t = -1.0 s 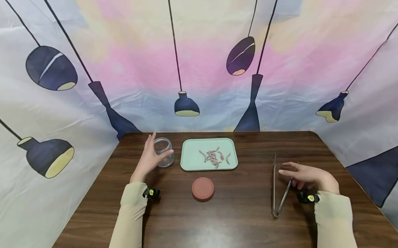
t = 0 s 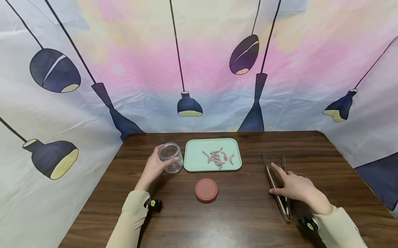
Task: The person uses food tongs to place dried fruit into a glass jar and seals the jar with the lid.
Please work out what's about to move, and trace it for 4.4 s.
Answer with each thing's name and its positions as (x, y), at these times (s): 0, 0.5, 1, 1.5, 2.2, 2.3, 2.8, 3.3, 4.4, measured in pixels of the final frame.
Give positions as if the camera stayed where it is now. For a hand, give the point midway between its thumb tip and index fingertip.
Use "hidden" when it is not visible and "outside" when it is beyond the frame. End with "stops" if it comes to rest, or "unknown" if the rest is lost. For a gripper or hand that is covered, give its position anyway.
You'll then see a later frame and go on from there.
metal food tongs: (278, 187) (287, 183) (279, 166) (263, 159) (243, 156) (242, 156) (237, 156) (236, 157) (242, 132)
pink dried fruit piece: (225, 157) (225, 157) (225, 157) (225, 157) hidden hidden hidden hidden (231, 127)
right hand: (267, 178) (279, 179) (276, 168) (260, 163) (241, 160) (239, 160) (236, 160) (238, 162) (240, 136)

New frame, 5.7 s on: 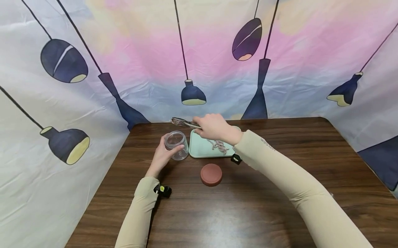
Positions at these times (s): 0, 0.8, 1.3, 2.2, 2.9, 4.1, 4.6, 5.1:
metal food tongs: (188, 124) (183, 138) (184, 137) (186, 135) (227, 120) (250, 141) (249, 143) (248, 146)
pink dried fruit piece: (175, 122) (173, 137) (173, 136) hidden hidden hidden hidden hidden
right hand: (190, 128) (184, 141) (184, 141) (187, 137) (227, 122) (250, 144) (249, 147) (247, 150)

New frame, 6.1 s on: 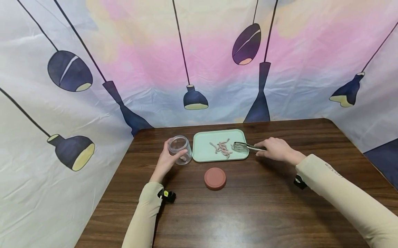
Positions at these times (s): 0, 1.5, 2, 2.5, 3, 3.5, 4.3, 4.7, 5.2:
metal food tongs: (251, 147) (248, 130) (227, 126) (199, 126) (190, 134) (191, 137) (192, 134) (191, 131) (200, 129)
curved dried fruit strip: (234, 147) (230, 126) (210, 124) (180, 126) (170, 134) (173, 138) hidden hidden hidden
right hand: (251, 151) (248, 133) (226, 129) (200, 130) (190, 136) (192, 140) (191, 137) (191, 133) (199, 131)

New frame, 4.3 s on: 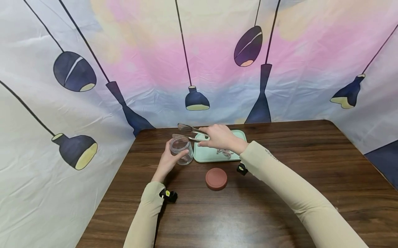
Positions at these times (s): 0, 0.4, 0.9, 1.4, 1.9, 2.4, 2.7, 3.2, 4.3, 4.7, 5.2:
metal food tongs: (194, 134) (193, 131) (202, 130) (227, 122) (238, 129) (239, 136) (239, 139) (238, 141) (241, 137) (242, 137) (247, 137)
thin dried fruit strip: (229, 141) (229, 141) (229, 141) (229, 141) (229, 141) hidden hidden hidden (227, 135) (228, 134) (233, 133)
right hand: (193, 138) (193, 133) (201, 131) (226, 125) (236, 130) (238, 138) (238, 141) (236, 144) (242, 140) (242, 139) (247, 139)

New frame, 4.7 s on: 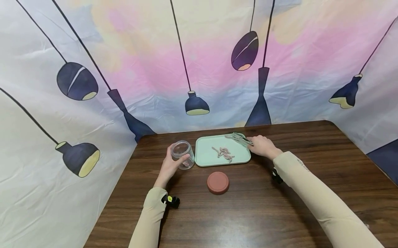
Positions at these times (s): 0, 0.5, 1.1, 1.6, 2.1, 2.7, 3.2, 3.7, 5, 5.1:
metal food tongs: (243, 140) (247, 139) (252, 139) (252, 138) (253, 131) (255, 120) (256, 110) (248, 100) (204, 119) (202, 121)
thin dried fruit strip: (228, 137) (233, 136) (239, 135) (238, 135) (238, 126) (239, 114) (239, 102) (229, 91) (184, 115) (183, 118)
right hand: (242, 142) (247, 142) (252, 141) (251, 140) (252, 134) (253, 123) (254, 113) (245, 103) (202, 121) (201, 124)

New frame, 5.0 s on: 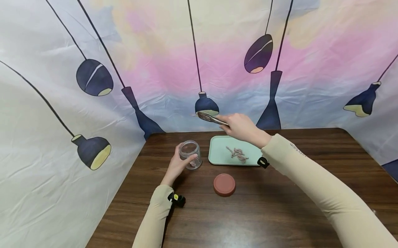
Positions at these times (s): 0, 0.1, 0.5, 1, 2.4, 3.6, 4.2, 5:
metal food tongs: (214, 120) (212, 122) (209, 132) (206, 137) (204, 144) (207, 143) (214, 140) (230, 138)
thin dried fruit strip: (195, 115) (194, 118) (190, 130) (187, 138) (187, 146) hidden hidden hidden
right hand: (213, 122) (211, 124) (208, 133) (207, 140) (206, 146) (208, 146) (213, 143) (229, 140)

